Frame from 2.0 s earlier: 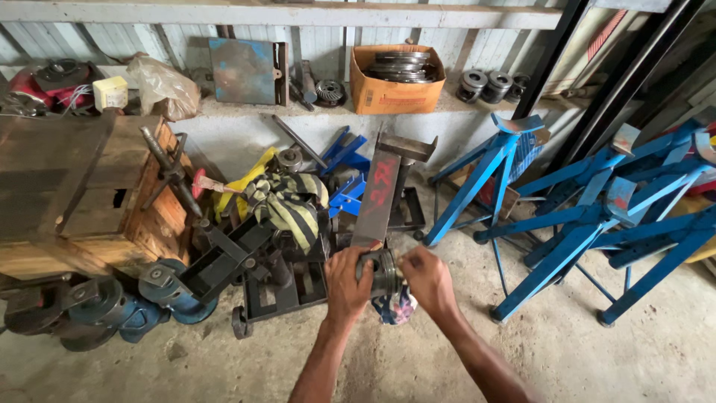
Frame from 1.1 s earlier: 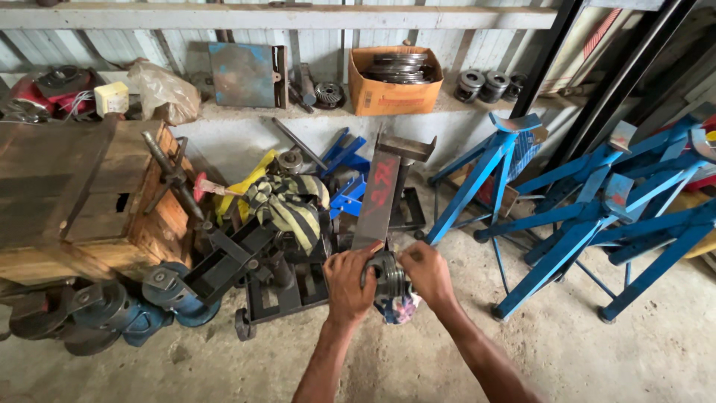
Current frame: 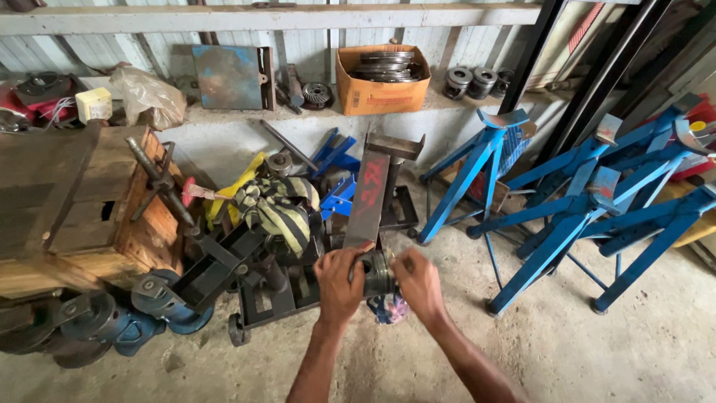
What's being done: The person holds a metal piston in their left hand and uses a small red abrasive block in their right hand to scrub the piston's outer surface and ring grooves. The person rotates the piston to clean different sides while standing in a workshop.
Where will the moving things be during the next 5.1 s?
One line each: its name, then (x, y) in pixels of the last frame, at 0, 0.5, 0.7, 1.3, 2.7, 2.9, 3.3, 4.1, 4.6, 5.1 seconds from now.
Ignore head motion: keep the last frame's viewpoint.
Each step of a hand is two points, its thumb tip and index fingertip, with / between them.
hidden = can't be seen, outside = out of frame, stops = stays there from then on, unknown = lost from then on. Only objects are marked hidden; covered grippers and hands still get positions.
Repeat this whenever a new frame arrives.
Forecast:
left hand: (358, 261)/(362, 251) (361, 263)/(362, 249) (362, 263)/(363, 250) (363, 269)/(362, 253) (364, 276)/(363, 257) (365, 277)/(363, 258) (362, 274)/(364, 257) (361, 269)/(361, 254) (361, 266)/(362, 253) (360, 261)/(362, 250)
right hand: (394, 259)/(398, 266) (397, 264)/(401, 270) (398, 276)/(404, 281) (397, 258)/(400, 263) (392, 261)/(399, 267) (390, 255)/(398, 261) (396, 274)/(405, 278) (392, 254)/(399, 261) (395, 257)/(399, 262) (395, 272)/(398, 271)

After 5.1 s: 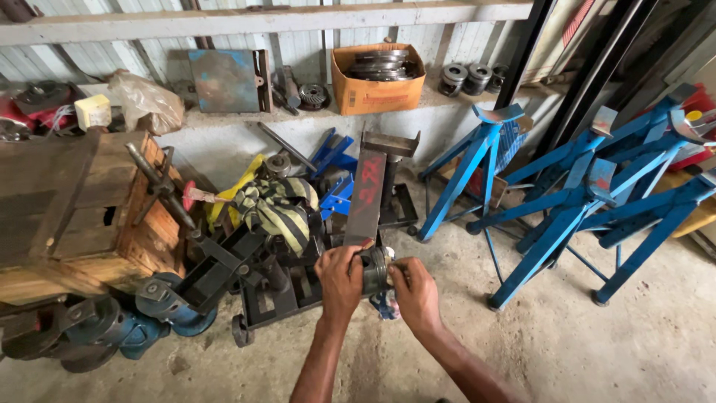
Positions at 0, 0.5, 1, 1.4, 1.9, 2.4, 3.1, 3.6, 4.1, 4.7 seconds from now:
small abrasive piece: (390, 263) (388, 258) (393, 267) (387, 259) (388, 265) (386, 247) (391, 262) (384, 245) (383, 246) (393, 268)
right hand: (392, 269)/(395, 268) (389, 259)/(394, 264) (393, 276)/(398, 278) (388, 260)/(392, 260) (389, 267)/(398, 269) (389, 251)/(399, 255) (391, 266)/(398, 272) (389, 247)/(398, 252) (388, 248)/(394, 252) (389, 277)/(393, 277)

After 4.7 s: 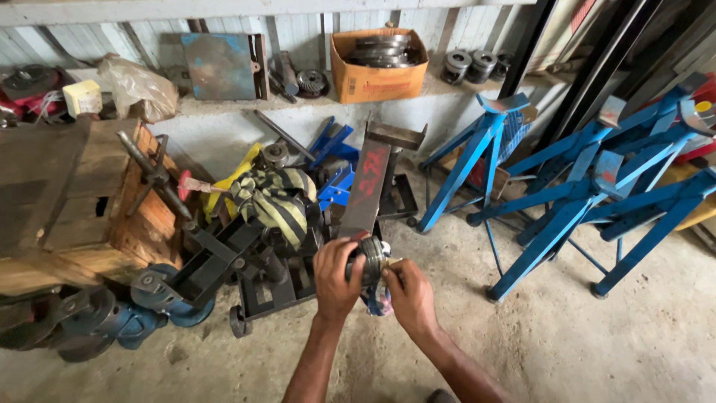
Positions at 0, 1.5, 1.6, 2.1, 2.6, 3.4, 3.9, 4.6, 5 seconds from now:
right hand: (387, 272)/(391, 272) (392, 266)/(395, 268) (392, 258)/(396, 259) (393, 254)/(398, 257) (395, 257)/(400, 262) (395, 253)/(398, 255) (401, 265)/(396, 257) (395, 277)/(395, 261) (404, 275)/(391, 262)

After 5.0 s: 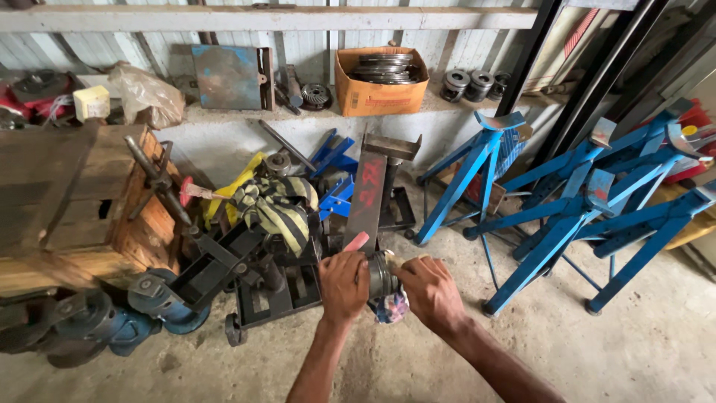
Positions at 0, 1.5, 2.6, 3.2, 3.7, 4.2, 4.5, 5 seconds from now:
grooved metal piston: (377, 274) (373, 269) (368, 259) (366, 259) (366, 260) (368, 261) (363, 260) (371, 263)
small abrasive piece: (395, 266) (397, 257) (398, 246) (393, 235) (394, 237) (395, 239) (388, 239) (378, 235)
left hand: (363, 263)/(364, 258) (375, 256)/(363, 238) (379, 263)/(355, 243) (376, 266)/(358, 243) (375, 268)/(360, 245) (376, 268)/(359, 246) (368, 264)/(355, 243) (376, 271)/(359, 245)
right hand: (407, 283)/(395, 271) (402, 277)/(396, 267) (396, 266)/(391, 251) (391, 251)/(386, 241) (392, 256)/(386, 246) (394, 255)/(389, 245) (390, 256)/(384, 248) (383, 233)/(378, 231)

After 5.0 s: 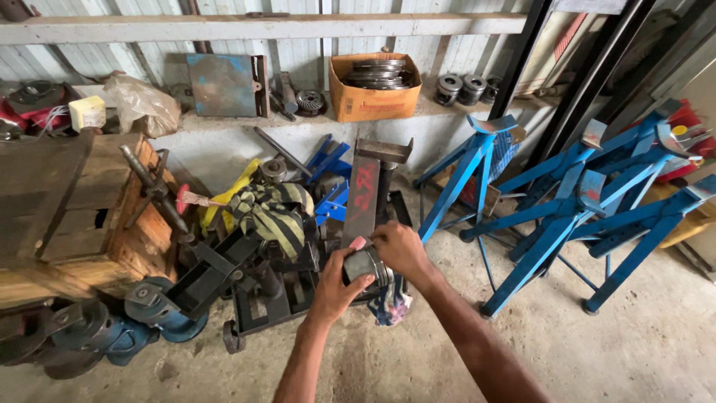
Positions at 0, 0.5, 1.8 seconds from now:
small abrasive piece: (373, 241) (397, 273) hidden
right hand: (377, 238)/(373, 236) (397, 292)/(389, 282) (397, 278)/(396, 263)

